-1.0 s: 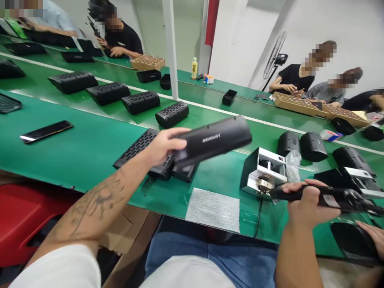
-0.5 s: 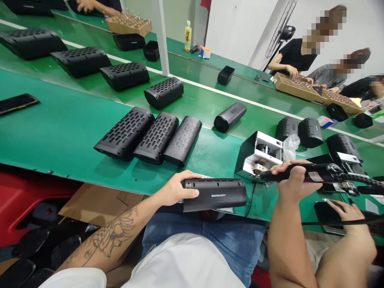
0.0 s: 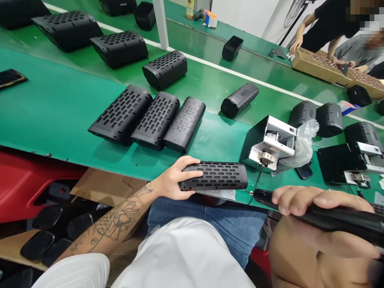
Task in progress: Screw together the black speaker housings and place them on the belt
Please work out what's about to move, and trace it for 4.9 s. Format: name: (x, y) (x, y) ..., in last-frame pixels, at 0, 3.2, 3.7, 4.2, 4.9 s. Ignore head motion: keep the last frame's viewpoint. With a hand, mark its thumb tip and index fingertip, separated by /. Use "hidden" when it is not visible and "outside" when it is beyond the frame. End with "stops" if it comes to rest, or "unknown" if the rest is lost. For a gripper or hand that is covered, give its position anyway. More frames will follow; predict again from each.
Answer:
black electric screwdriver: (324, 216) hidden hidden (256, 221) (251, 215)
left hand: (191, 188)/(203, 175) (210, 205)/(211, 203) (210, 209)/(215, 193) (196, 195)/(195, 165) (197, 196)/(196, 167)

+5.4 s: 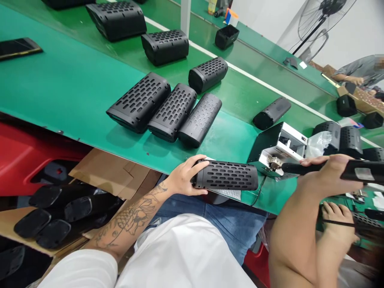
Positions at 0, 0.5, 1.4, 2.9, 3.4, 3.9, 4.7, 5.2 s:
black perforated speaker housing: (225, 176) (225, 176) (225, 176) (225, 179) (223, 179) (226, 176) (227, 174) (223, 184)
black electric screwdriver: (313, 189) (335, 176) (346, 193) hidden hidden (254, 226) (241, 214) (301, 187)
left hand: (208, 193)/(209, 162) (207, 193)/(209, 162) (207, 190)/(209, 161) (224, 200)/(225, 198) (218, 201)/(218, 204) (206, 190)/(213, 165) (205, 192)/(212, 167) (209, 225)/(222, 217)

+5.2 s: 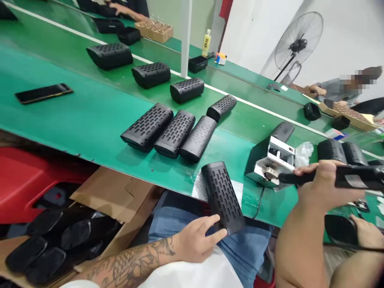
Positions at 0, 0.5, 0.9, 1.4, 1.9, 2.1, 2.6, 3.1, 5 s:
black perforated speaker housing: (223, 197) (221, 182) (223, 183) (223, 182) (223, 181) (223, 181) (223, 183) (223, 184) (221, 186)
black electric screwdriver: (284, 190) (317, 176) (312, 209) (298, 203) (290, 205) (291, 206) (314, 170) (300, 206) (317, 178)
left hand: (212, 242)/(223, 231) (225, 200)/(232, 172) (216, 196)/(231, 172) (217, 196)/(231, 172) (216, 195)/(231, 172) (216, 195)/(232, 172) (220, 200)/(230, 174) (218, 200)/(226, 174) (205, 200)/(203, 170)

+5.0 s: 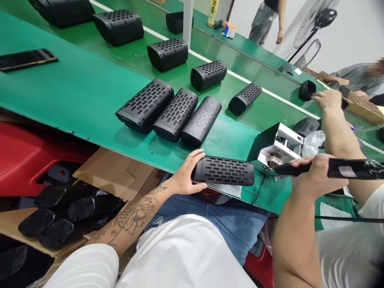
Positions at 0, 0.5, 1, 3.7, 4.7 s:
black perforated speaker housing: (223, 171) (225, 170) (226, 170) (251, 97) (251, 97)
black perforated speaker housing: (168, 54) (168, 54) (168, 54) (176, 5) (225, 177)
black electric screwdriver: (327, 168) (251, 198) (230, 188) (353, 186) hidden
left hand: (205, 184)/(204, 154) (206, 186)/(206, 156) (208, 189)/(208, 155) outside/(167, 13) (202, 183)/(221, 172)
right hand: (320, 154)/(313, 165) (237, 208)/(236, 189) (196, 193)/(209, 188) (346, 172)/(335, 172) unknown

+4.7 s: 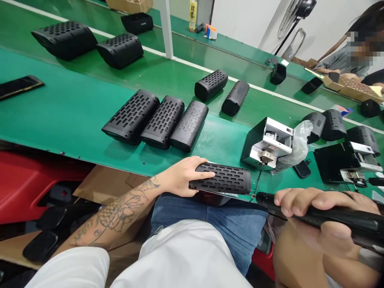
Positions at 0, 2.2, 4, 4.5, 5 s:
black perforated speaker housing: (220, 178) (205, 178) (204, 177) (202, 178) (185, 183)
black electric screwdriver: hidden (271, 207) hidden (314, 160) (223, 214)
left hand: (196, 188)/(214, 175) (200, 191)/(199, 159) (201, 192)/(199, 163) stops

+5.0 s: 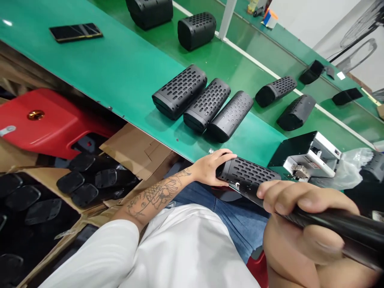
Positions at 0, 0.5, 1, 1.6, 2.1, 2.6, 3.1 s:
black perforated speaker housing: (249, 174) (245, 174) (244, 174) (243, 191) (246, 171) stops
black electric screwdriver: (315, 220) (297, 202) (302, 210) (371, 179) outside (372, 224) (360, 225)
left hand: (228, 184)/(236, 156) (229, 186)/(237, 156) (230, 188)/(233, 160) (235, 201)/(263, 199) (241, 186)/(255, 161) stops
right hand: (319, 242)/(303, 214) (256, 194)/(263, 194) (259, 208)/(266, 202) (373, 165)/(366, 171) outside/(381, 215) (338, 208)/(338, 209) (332, 221)/(330, 216)

